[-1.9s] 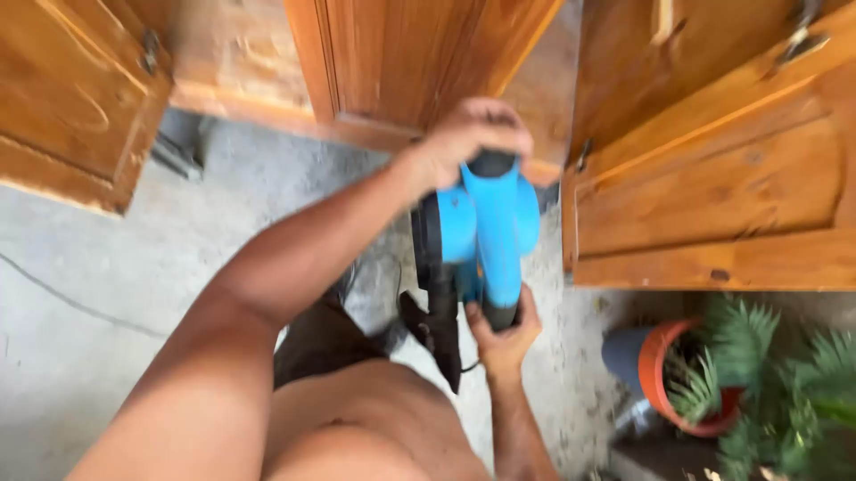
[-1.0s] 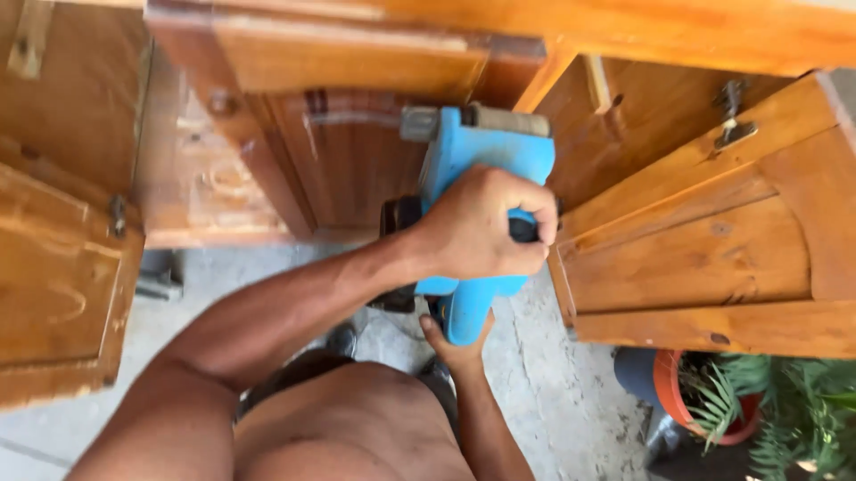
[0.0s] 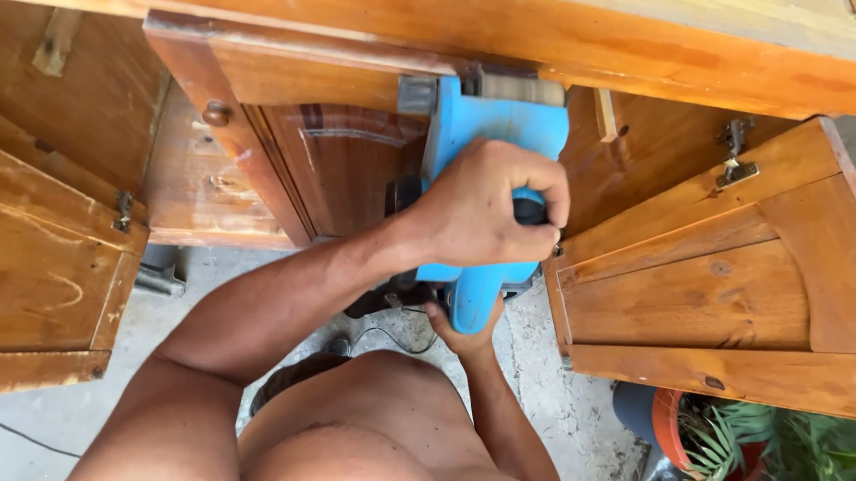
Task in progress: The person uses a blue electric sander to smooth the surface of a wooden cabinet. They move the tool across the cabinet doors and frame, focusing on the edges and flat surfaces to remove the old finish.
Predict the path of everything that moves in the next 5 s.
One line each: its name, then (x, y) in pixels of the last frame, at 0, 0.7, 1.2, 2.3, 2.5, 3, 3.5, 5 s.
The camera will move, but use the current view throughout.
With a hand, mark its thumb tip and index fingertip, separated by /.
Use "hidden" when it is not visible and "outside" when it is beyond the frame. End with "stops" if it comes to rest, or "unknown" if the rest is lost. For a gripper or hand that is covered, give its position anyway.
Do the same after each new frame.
blue electric belt sander: (488, 194) (459, 222) (456, 216) (388, 185) (374, 185) (330, 190) (311, 187) (314, 168)
left hand: (547, 229)/(562, 229) (509, 239)/(521, 244) (503, 236)/(522, 242) (415, 222)/(411, 234) (387, 226)/(386, 231) (329, 216)/(329, 225) (304, 216)/(305, 220) (302, 216)/(304, 222)
right hand: (434, 309)/(446, 290) (416, 320)/(427, 305) (414, 321)/(427, 305) (355, 305)/(376, 306) (343, 304)/(364, 308) (310, 308)/(329, 296) (294, 305)/(316, 306) (288, 298)/(311, 303)

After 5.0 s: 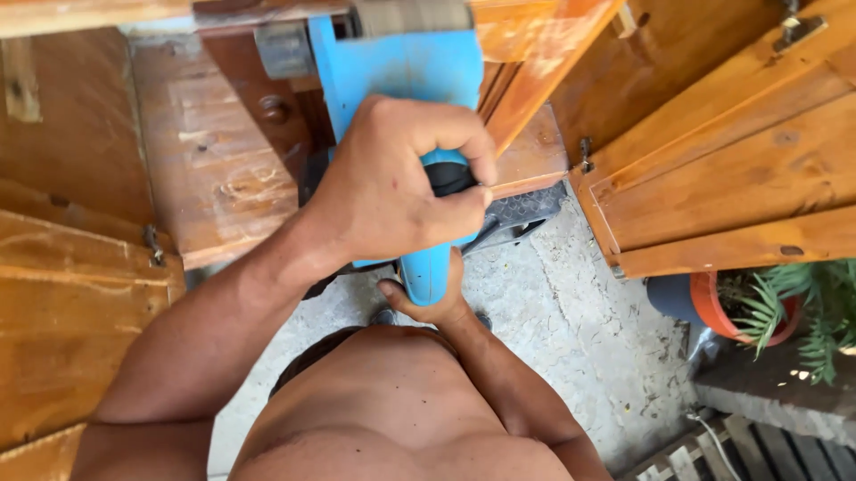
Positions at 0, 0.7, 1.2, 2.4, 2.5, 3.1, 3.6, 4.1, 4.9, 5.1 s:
blue electric belt sander: (404, 140) (525, 132) (534, 139) (476, 183) (473, 185) (484, 201) (469, 212) (464, 223) (453, 240) (455, 241)
left hand: (467, 188)/(479, 193) (643, 159)/(654, 158) (673, 166)/(663, 164) (574, 201)/(565, 198) (573, 203)/(564, 200) (542, 210)/(536, 209) (520, 221)/(517, 218) (504, 229)/(499, 226) (480, 238)/(478, 235) (477, 240)/(475, 236)
right hand: (385, 280)/(406, 279) (475, 260)/(494, 246) (478, 258)/(508, 201) (453, 279)/(459, 242) (452, 280)/(456, 249) (465, 280)/(471, 242) (460, 288)/(463, 253) (455, 297)/(460, 262) (448, 303)/(452, 277) (450, 302)/(455, 276)

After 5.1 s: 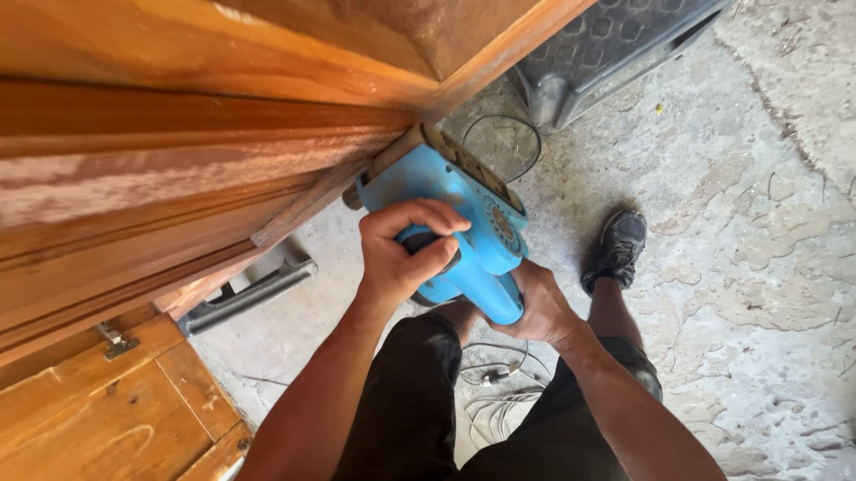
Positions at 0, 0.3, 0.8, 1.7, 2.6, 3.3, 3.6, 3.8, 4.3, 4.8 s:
blue electric belt sander: (448, 220) (451, 217) (438, 245) (408, 250) (369, 270) (353, 286) (328, 295) (328, 297) (312, 305) (306, 309)
left hand: (460, 243)/(452, 237) (463, 225)/(458, 216) (445, 241)/(440, 231) (408, 254)/(401, 246) (373, 277)/(367, 266) (342, 284)/(337, 276) (321, 309)/(314, 301) (319, 297)/(312, 289) (299, 311)/(295, 302) (294, 316)/(289, 308)
right hand: (487, 310)/(490, 257) (488, 307)/(495, 257) (467, 340)/(486, 300) (429, 348)/(451, 298) (398, 359)/(420, 320) (381, 367)/(402, 329) (361, 375)/(382, 339) (359, 373)/(379, 334) (343, 377)/(362, 338) (335, 380)/(355, 341)

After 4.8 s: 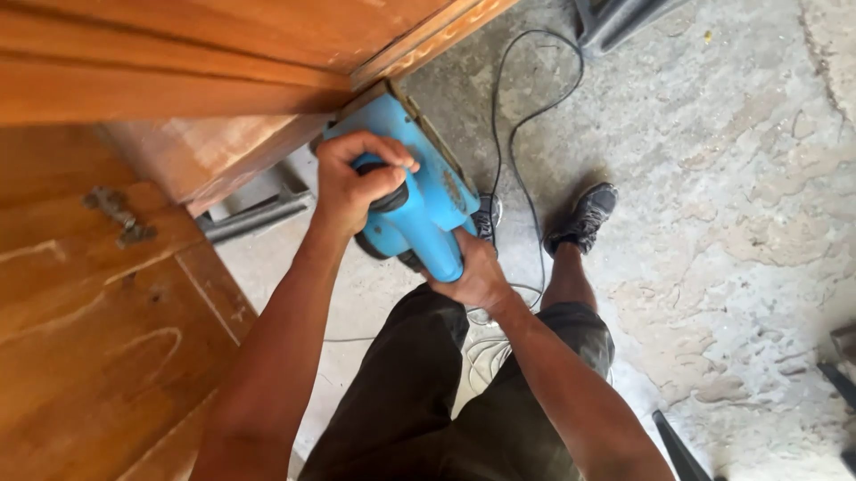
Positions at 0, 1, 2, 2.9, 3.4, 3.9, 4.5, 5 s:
blue electric belt sander: (404, 180) (221, 275) outside outside outside hidden (259, 112) (393, 126)
left hand: (411, 174)/(405, 164) (149, 364)/(112, 382) unknown
right hand: (419, 273)/(439, 233) (358, 363)/(372, 287) (301, 432)/(333, 371) (370, 428)/(394, 393) (431, 357)/(446, 299) (410, 317)/(404, 197) (443, 282)/(445, 193) (462, 274)/(466, 200)

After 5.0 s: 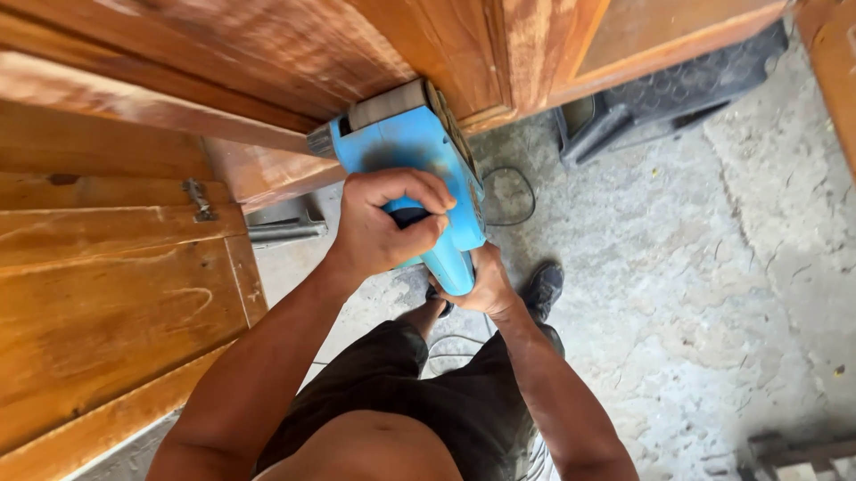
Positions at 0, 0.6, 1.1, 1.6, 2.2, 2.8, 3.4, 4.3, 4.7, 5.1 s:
blue electric belt sander: (412, 180) (457, 192) (441, 163) (405, 119) (406, 157) (403, 189) (458, 244) (781, 376) outside outside
left hand: (445, 217)/(442, 213) (484, 196)/(483, 193) (493, 203)/(493, 197) (448, 203)/(463, 200) (422, 216)/(431, 205) (425, 215)/(419, 210) (478, 199)/(476, 191) outside outside unknown
right hand: (434, 284)/(446, 236) (469, 276)/(479, 239) (469, 276)/(482, 230) (469, 257)/(479, 211) (455, 279)/(470, 244) (433, 283)/(447, 244) (463, 315)/(485, 278) (764, 471)/(782, 452) (785, 371)/(807, 321) outside

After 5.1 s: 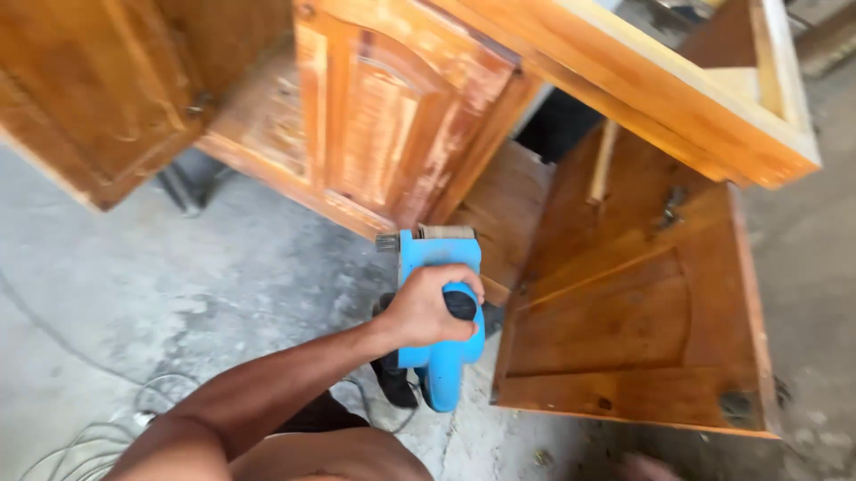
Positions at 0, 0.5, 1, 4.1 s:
blue electric belt sander: (439, 310) (329, 295) (259, 238) (470, 313)
varnished wooden cabinet door: (642, 321) (602, 308) (549, 181) (591, 192)
left hand: (470, 322)/(486, 297) (370, 303)/(376, 269) (297, 265)/(306, 237) (498, 334)/(509, 314)
right hand: (587, 426)/(558, 419) (690, 387)/(674, 375) (496, 146)/(511, 151) (497, 410)/(518, 353)

